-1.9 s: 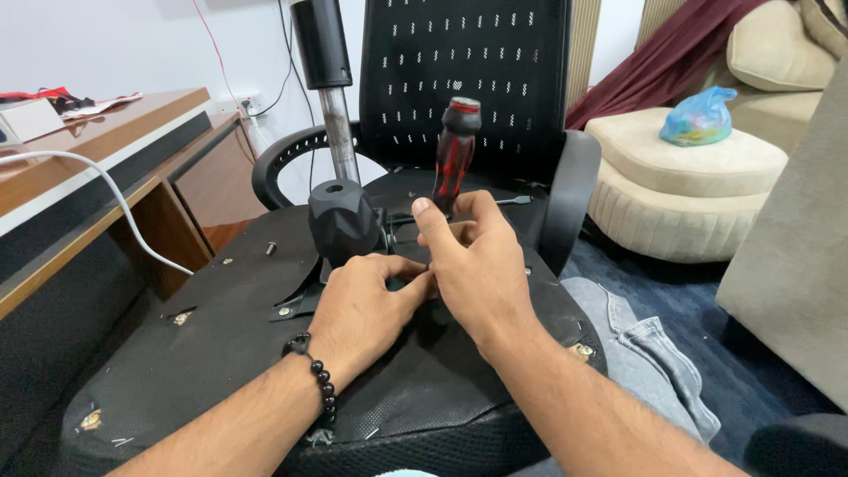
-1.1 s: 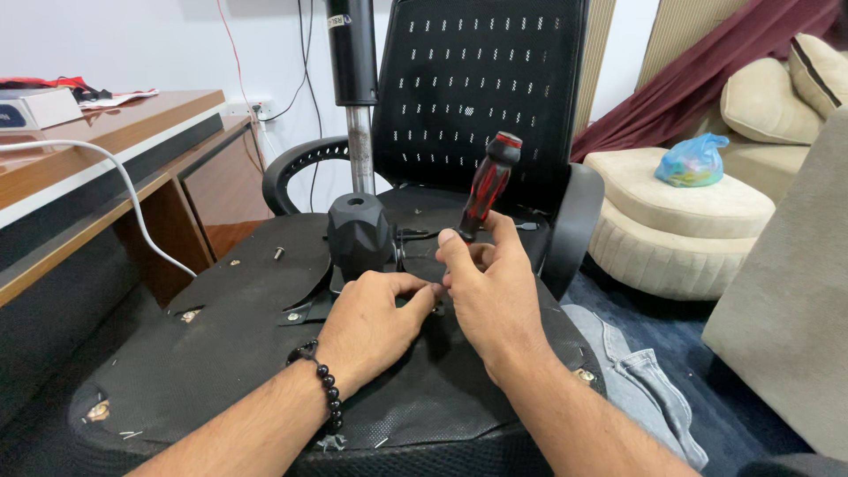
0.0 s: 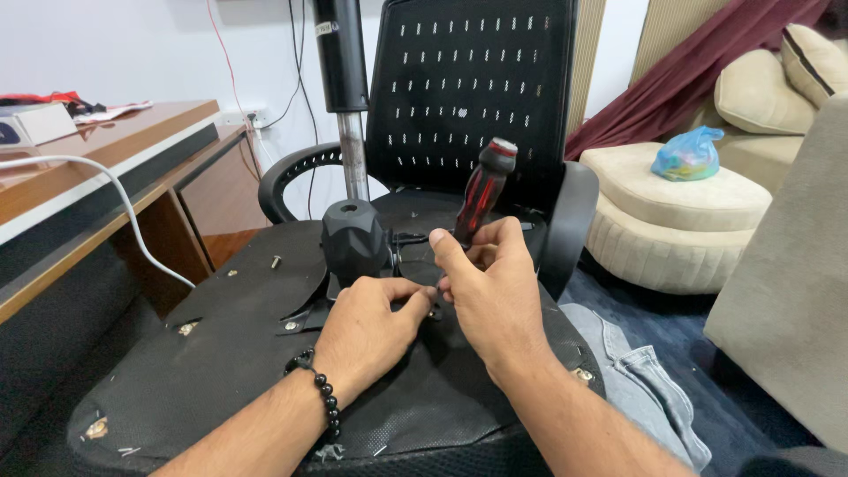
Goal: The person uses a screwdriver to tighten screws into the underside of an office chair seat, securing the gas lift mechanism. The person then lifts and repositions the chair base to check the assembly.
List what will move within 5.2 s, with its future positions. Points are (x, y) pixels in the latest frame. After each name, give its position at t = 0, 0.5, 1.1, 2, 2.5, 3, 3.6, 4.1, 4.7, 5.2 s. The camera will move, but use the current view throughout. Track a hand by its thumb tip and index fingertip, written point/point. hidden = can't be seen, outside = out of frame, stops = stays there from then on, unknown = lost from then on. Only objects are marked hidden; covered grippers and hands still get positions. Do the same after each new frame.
red and black screwdriver: (477, 205) (460, 206) (431, 209) (476, 199) (454, 202) (451, 202) (501, 224) (489, 273) (454, 287) (441, 296)
left hand: (426, 296)/(428, 299) (432, 303)/(425, 302) (431, 308)/(427, 298) (424, 302)/(426, 298) (431, 305)/(431, 293) (428, 308)/(424, 298) (440, 308)/(437, 298) (440, 301)/(434, 292) (438, 305)/(431, 302) (410, 293)/(417, 304)
right hand: (439, 233)/(463, 241) (433, 254)/(436, 226) (421, 266)/(416, 265) (446, 258)/(436, 255) (431, 257)/(447, 263) (416, 251)/(437, 262) (462, 225)/(467, 245) (459, 283)/(461, 284) (436, 307)/(442, 269) (430, 319)/(440, 275)

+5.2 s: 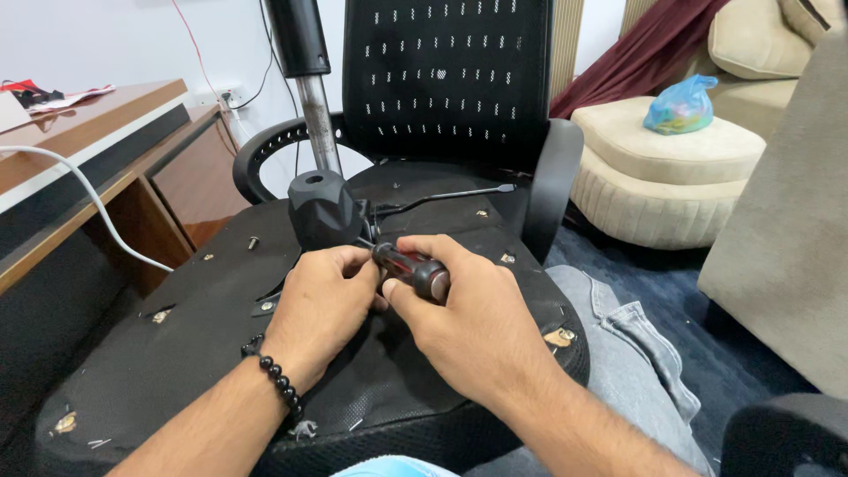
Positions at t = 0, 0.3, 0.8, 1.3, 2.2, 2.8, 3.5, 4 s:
red and black screwdriver: (404, 265) (427, 260) (430, 263) (466, 246) (473, 229) (393, 197) (362, 190) (382, 181)
black office chair seat with gas lift: (318, 299) (318, 299) (318, 299) (318, 299) (318, 299) (320, 305) (331, 305) (380, 297)
left hand: (378, 265)/(387, 277) (385, 256)/(379, 258) (375, 261)/(367, 263) (322, 231)/(303, 251) (193, 198)/(280, 229) (259, 226)/(282, 246) (229, 274)/(195, 305) (233, 301)/(248, 335)
right hand: (393, 289)/(404, 244) (405, 263)/(431, 247) (410, 263)/(437, 254) (487, 223)/(476, 243) (447, 218)/(458, 208) (283, 243)/(361, 209) (277, 241)/(354, 216) (326, 232)/(372, 224)

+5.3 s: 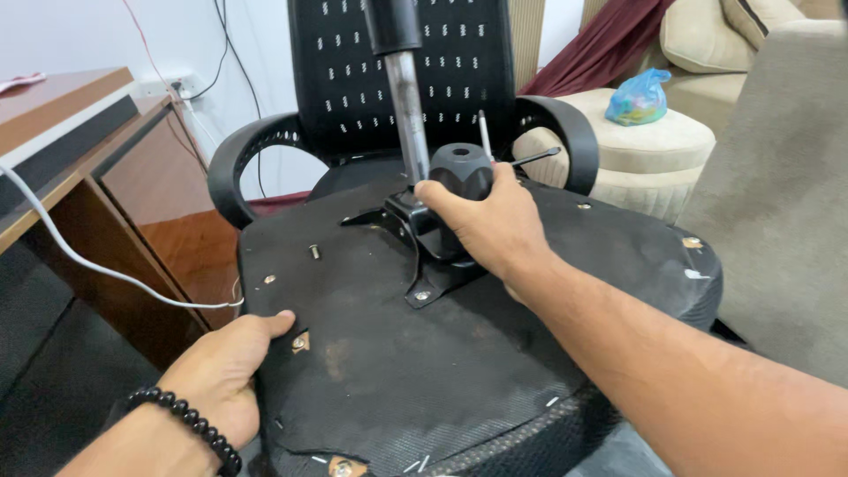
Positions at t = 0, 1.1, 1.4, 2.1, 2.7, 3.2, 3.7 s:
red and black screwdriver: (489, 156) (471, 157) (502, 185) (507, 197) (511, 163) (540, 219) (495, 292)
black office chair seat with gas lift: (444, 272) (407, 293) (401, 287) (400, 281) (423, 278) (440, 268) (435, 274)
left hand: (291, 316)/(301, 328) (299, 398)/(299, 414) (218, 288)/(199, 348) (270, 259)/(226, 298) (252, 311)/(183, 360) (437, 269)/(392, 234) (403, 258)/(379, 252)
right hand: (424, 191)/(469, 181) (413, 200)/(444, 181) (438, 203)/(478, 204) (414, 232)/(486, 219) (454, 230)/(497, 203) (529, 265)/(545, 208) (507, 320)/(505, 320)

